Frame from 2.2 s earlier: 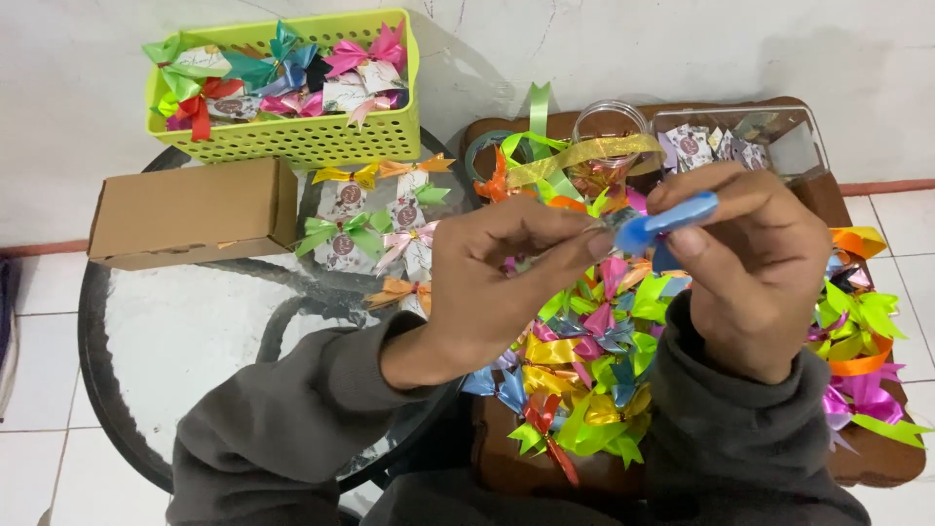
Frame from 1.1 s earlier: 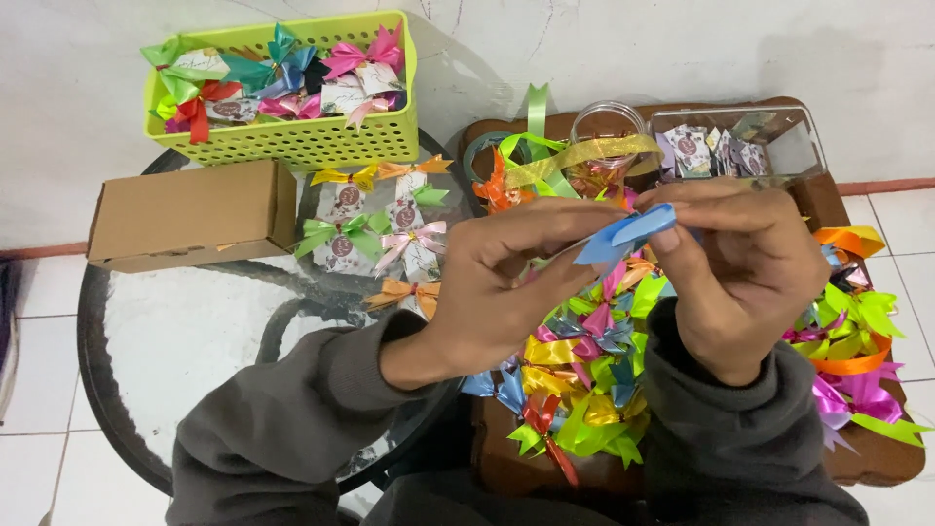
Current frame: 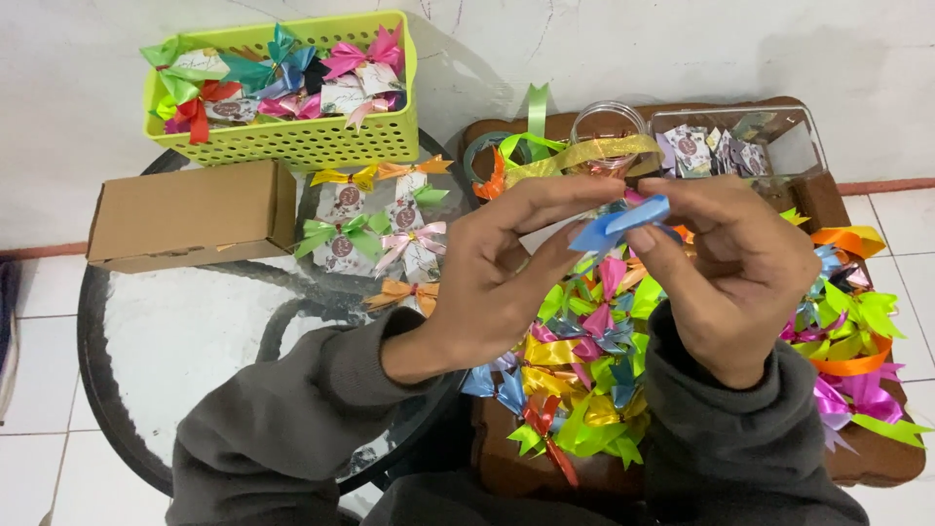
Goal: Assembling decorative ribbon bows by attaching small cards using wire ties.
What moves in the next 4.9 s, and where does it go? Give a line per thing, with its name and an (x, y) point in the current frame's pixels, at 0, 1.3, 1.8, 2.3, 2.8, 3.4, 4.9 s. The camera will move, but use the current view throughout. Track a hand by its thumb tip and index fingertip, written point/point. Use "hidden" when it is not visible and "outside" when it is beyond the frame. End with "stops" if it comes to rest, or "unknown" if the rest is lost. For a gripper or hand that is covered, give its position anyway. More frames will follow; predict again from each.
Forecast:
light blue ribbon bow: (622, 226) (626, 228) (645, 226) (634, 237) (627, 214) (623, 225) (604, 223)
small printed card: (552, 234) (557, 248) (570, 247) (568, 243) (603, 276) (605, 290) (560, 214)
left hand: (588, 230)/(610, 185) (600, 253)/(623, 196) (601, 252)/(631, 206) (598, 254)/(618, 227) (605, 256)/(622, 228) (608, 261)/(619, 201) (525, 194)/(524, 169)
right hand: (635, 223)/(657, 188) (640, 224)/(658, 200) (644, 231)/(664, 210) (657, 225)/(668, 206) (653, 217)/(675, 214) (661, 213)/(674, 211) (627, 224)/(622, 212)

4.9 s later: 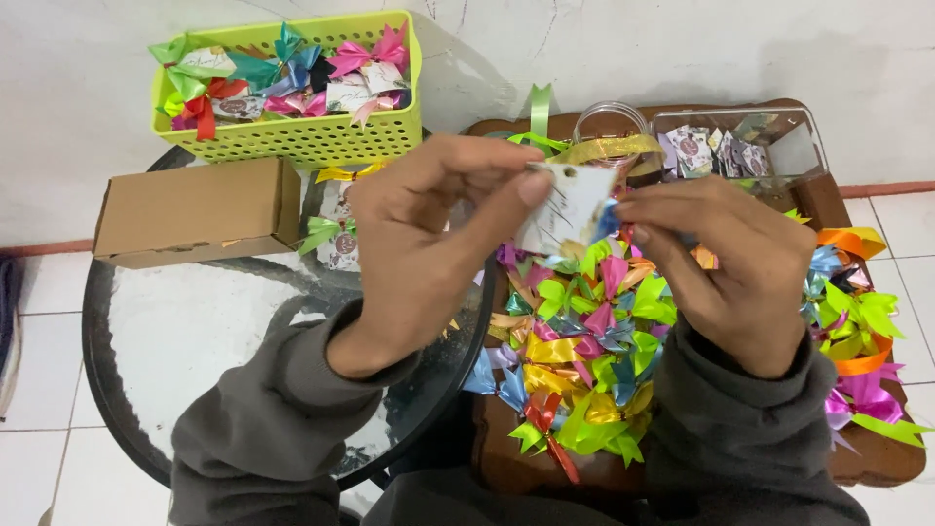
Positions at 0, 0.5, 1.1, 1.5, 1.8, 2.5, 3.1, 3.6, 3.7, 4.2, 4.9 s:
light blue ribbon bow: (608, 221) (619, 213) (623, 263) (649, 264) (683, 260) (682, 265) (668, 263) (637, 267) (635, 267) (636, 269) (626, 264)
small printed card: (565, 209) (610, 258) (614, 224) (627, 231) (633, 230) (625, 220) (621, 210) (626, 224) (628, 233) (636, 246) hidden
left hand: (531, 189)/(530, 165) (584, 240)/(587, 217) (577, 228)/(581, 212) (603, 275)/(607, 259) (602, 288)/(609, 277) (612, 294)/(612, 276) (613, 285)/(619, 257) (601, 279)/(602, 269) (599, 280)/(601, 272) (595, 275)/(607, 257) (604, 273)/(615, 236)
right hand: (630, 222)/(625, 209) (650, 219)/(639, 207) (630, 251)/(638, 234) (625, 252)/(656, 240) (637, 255)/(647, 239) (641, 261)/(658, 251) (627, 257)/(653, 244) (625, 265)/(687, 202) (627, 266)/(699, 204) (640, 263)/(716, 220) (613, 262)/(633, 238)

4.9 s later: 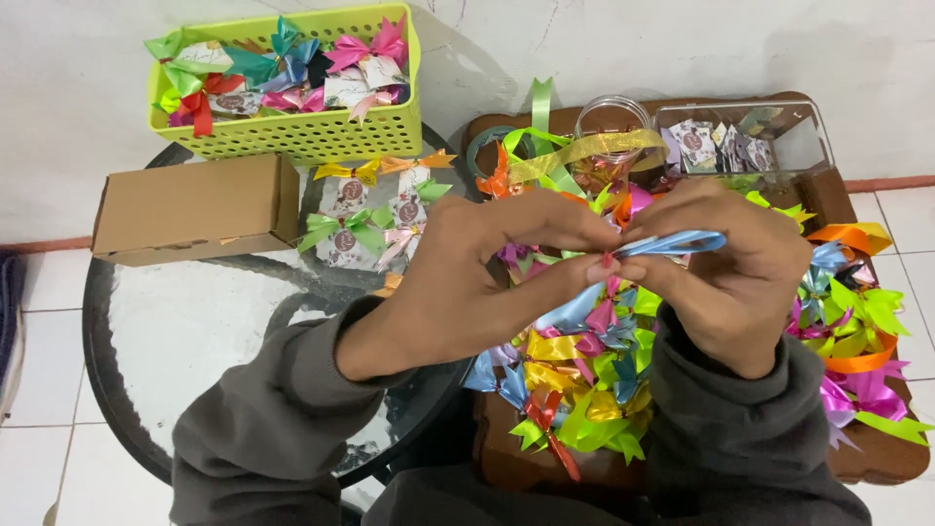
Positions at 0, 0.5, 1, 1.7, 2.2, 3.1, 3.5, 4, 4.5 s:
light blue ribbon bow: (628, 262) (620, 263) (625, 267) (618, 247) (634, 238) (655, 215) (619, 246) (622, 249) (622, 256)
small printed card: hidden hidden hidden (625, 280) (662, 260) (633, 282) (634, 284) hidden hidden
left hand: (606, 272)/(617, 233) (593, 255)/(608, 246) (597, 260)/(599, 262) (591, 257)/(599, 233) (596, 261)/(605, 240) (616, 260)/(607, 223) (593, 249)/(598, 235) (586, 247)/(601, 239) (588, 253)/(607, 249)
right hand: (615, 259)/(636, 235) (601, 270)/(629, 244) (600, 267)/(620, 254) (638, 253)/(623, 235) (616, 241)/(623, 239) (621, 250)/(629, 233) (605, 249)/(609, 239) (609, 261)/(617, 244) (622, 259)/(623, 251)

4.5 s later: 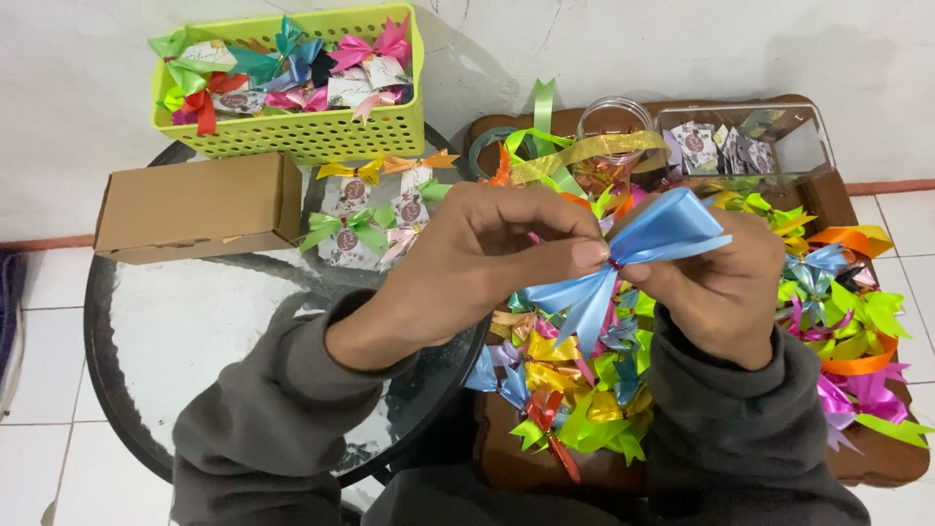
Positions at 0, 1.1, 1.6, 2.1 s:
light blue ribbon bow: (625, 256) (659, 243) stops
right hand: (625, 259)/(625, 251) (626, 251)/(637, 251) (634, 249)/(644, 253) (624, 254)/(638, 219)

